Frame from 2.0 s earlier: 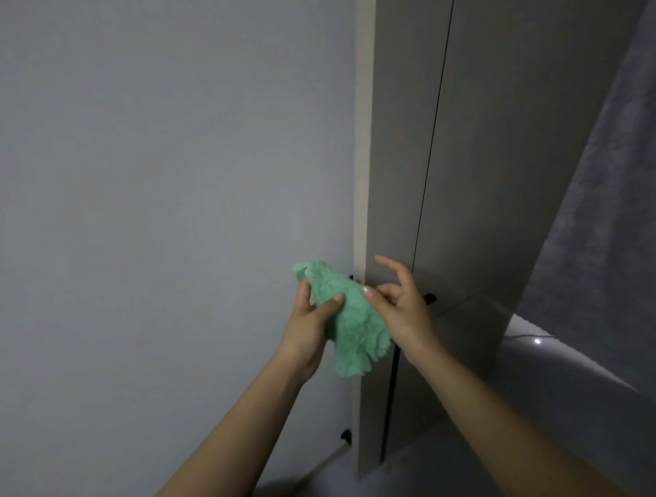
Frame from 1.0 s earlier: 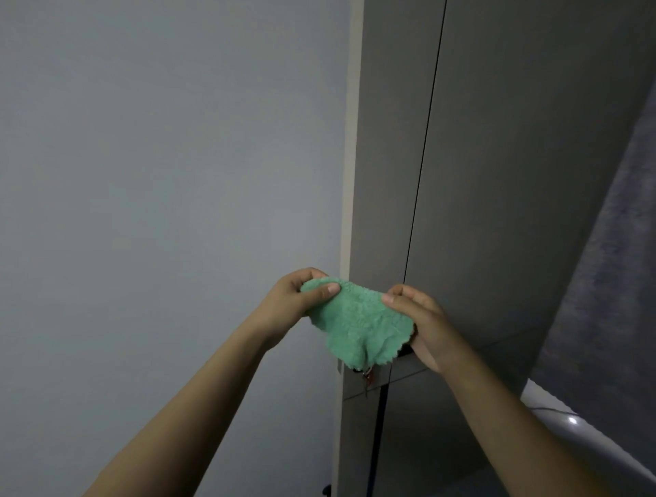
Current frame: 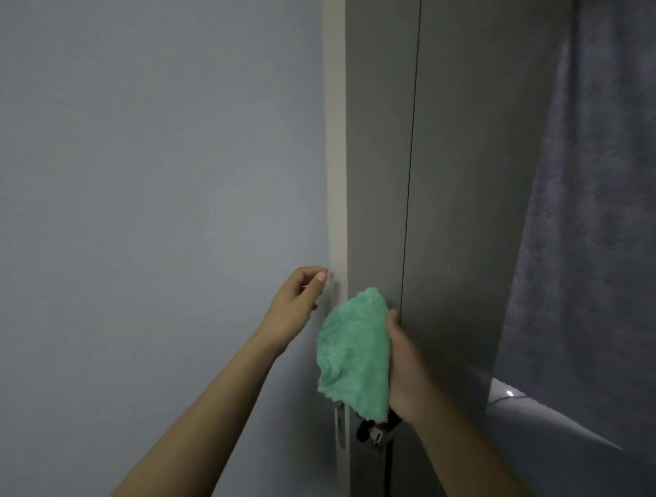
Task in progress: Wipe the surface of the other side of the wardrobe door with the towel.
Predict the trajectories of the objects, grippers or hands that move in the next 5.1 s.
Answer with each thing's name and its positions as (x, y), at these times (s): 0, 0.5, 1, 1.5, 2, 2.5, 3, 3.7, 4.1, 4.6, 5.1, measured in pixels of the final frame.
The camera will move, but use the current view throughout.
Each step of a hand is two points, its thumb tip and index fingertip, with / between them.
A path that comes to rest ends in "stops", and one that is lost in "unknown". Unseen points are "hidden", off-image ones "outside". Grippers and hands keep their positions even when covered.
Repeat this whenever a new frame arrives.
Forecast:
green and pink towel: (356, 353) (425, 346) (398, 320) outside outside outside outside outside outside outside outside
white door with black handle: (436, 246) (419, 245) (424, 242) (559, 277) outside outside outside outside outside outside outside
left hand: (322, 271)/(329, 267) (336, 256)/(350, 270) (346, 256)/(352, 282) (601, 331)/(608, 337) outside outside outside outside outside outside (654, 40)/(653, 18)
right hand: (390, 308)/(347, 318) (453, 311)/(428, 313) (421, 283)/(396, 294) outside/(642, 349) outside outside outside outside outside outside outside

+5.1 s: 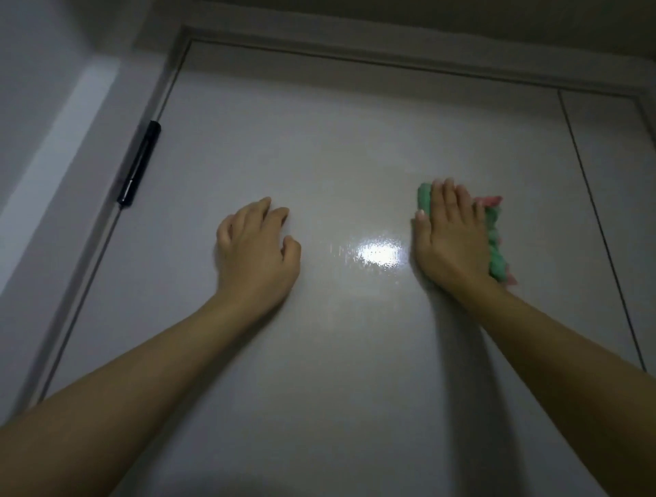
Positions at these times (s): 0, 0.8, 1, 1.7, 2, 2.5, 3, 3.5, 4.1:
green and pink towel: (461, 234) (361, 228) (294, 194) (240, 218) (238, 256) (271, 293) (361, 277) (458, 252) (566, 256)
left hand: (286, 237)/(283, 208) (207, 246)/(209, 215) (168, 247)/(169, 217) (152, 244)/(149, 212) (150, 244)/(147, 211) (155, 249)/(149, 214) (249, 276)/(251, 239) (364, 267)/(355, 231) (482, 281)/(458, 242)
right hand: (422, 211)/(439, 182) (316, 230)/(310, 196) (245, 181)/(249, 146) (201, 220)/(193, 186) (196, 259)/(190, 221) (227, 310)/(215, 273) (320, 275)/(312, 240) (419, 237)/(410, 202) (532, 237)/(526, 203)

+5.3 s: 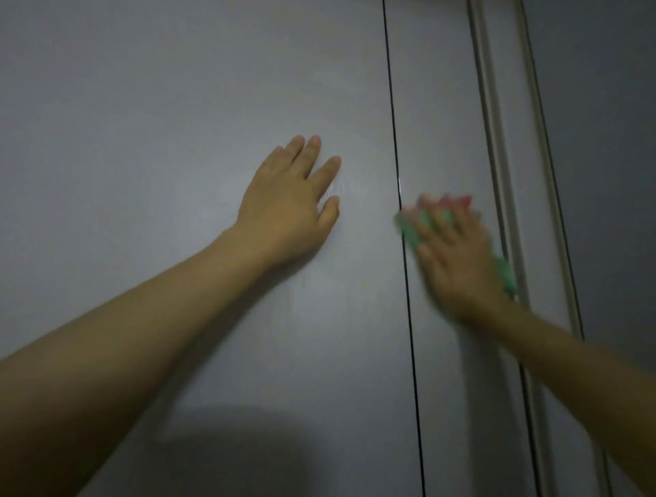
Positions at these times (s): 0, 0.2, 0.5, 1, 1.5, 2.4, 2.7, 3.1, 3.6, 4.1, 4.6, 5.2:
green and pink towel: (456, 251) (441, 239) (439, 247) (389, 251) (331, 301) (330, 308) (396, 265) (419, 274) (370, 315) (408, 386) (474, 403) (398, 360)
left hand: (337, 189)/(336, 143) (309, 186)/(308, 138) (308, 188)/(310, 136) (309, 185)/(308, 135) (286, 174)/(306, 149) (282, 175)/(301, 147) (278, 174)/(297, 144) (293, 185)/(297, 144) (295, 189)/(297, 144) (296, 190)/(296, 145) (297, 190)/(299, 149) (225, 348)/(219, 295)
right hand: (419, 239)/(408, 203) (408, 217)/(417, 180) (402, 227)/(402, 186) (353, 228)/(361, 185) (283, 284)/(292, 233) (283, 304)/(279, 253) (360, 236)/(374, 195) (383, 244)/(404, 203) (326, 304)/(331, 254) (366, 386)/(352, 339) (428, 397)/(414, 352) (357, 333)/(378, 289)

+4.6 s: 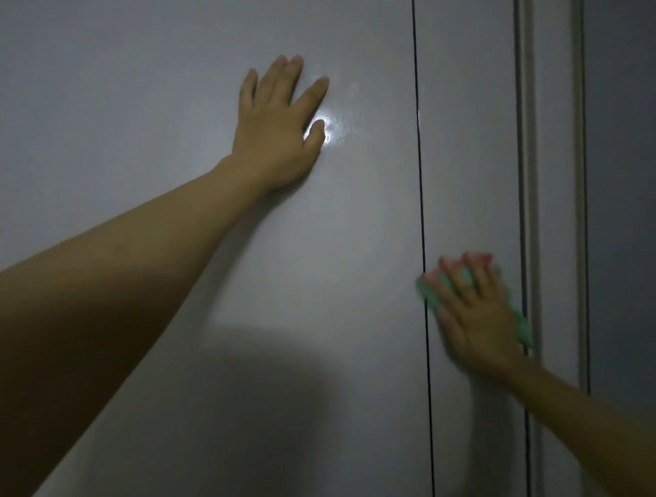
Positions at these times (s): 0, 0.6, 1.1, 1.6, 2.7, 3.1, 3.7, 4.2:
green and pink towel: (476, 303) (411, 269) (293, 272) (213, 295) (93, 334) (1, 337) outside outside
left hand: (319, 118)/(319, 74) (268, 254)/(257, 216) (185, 321)/(167, 283) (97, 352)/(77, 314) outside outside outside outside
right hand: (436, 301)/(426, 265) (375, 248)/(395, 210) (252, 268)/(250, 223) (168, 317)/(139, 285) (57, 367)/(24, 343) outside outside outside

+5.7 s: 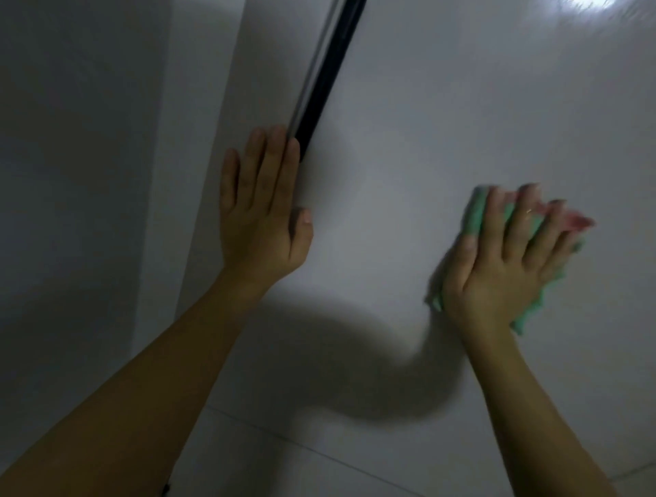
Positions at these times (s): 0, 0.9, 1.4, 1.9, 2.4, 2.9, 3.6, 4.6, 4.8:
green and pink towel: (508, 256) (528, 281) (588, 272) outside outside outside outside outside outside
left hand: (299, 198)/(283, 136) (330, 206)/(275, 142) (348, 214)/(294, 144) (462, 277)/(448, 217) (542, 318)/(545, 261) (608, 355)/(617, 305) (643, 366)/(612, 306) (637, 365)/(610, 303) (638, 367)/(608, 302)
right hand: (472, 228)/(503, 184) (497, 248)/(537, 212) (556, 237)/(602, 197) outside outside outside outside outside (645, 439)/outside

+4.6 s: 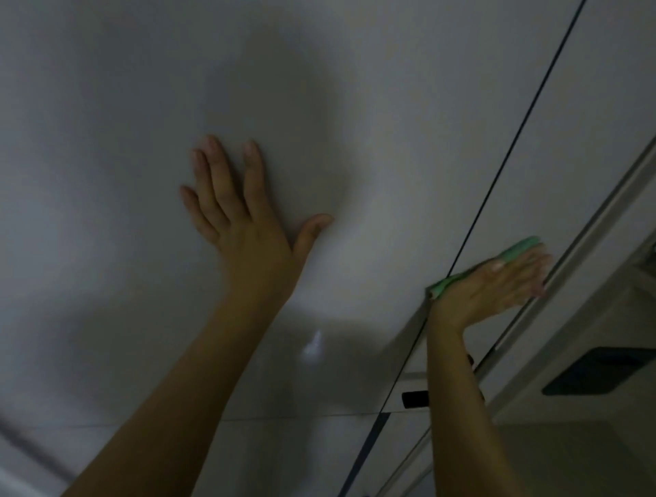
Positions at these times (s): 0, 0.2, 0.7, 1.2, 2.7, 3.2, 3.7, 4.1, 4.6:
green and pink towel: (492, 268) (422, 293) (438, 285) (382, 262) (51, 233) (7, 251) (12, 278) (97, 312) (164, 298)
left hand: (325, 205)/(241, 146) (325, 205)/(239, 146) (327, 205)/(240, 146) (295, 214)/(236, 152) outside outside outside outside outside
right hand: (500, 261)/(523, 265) (408, 277)/(438, 249) (413, 266)/(442, 233) (348, 245)/(352, 203) (26, 231)/outside outside (7, 291)/outside (87, 325)/(24, 311) (141, 299)/(99, 272)

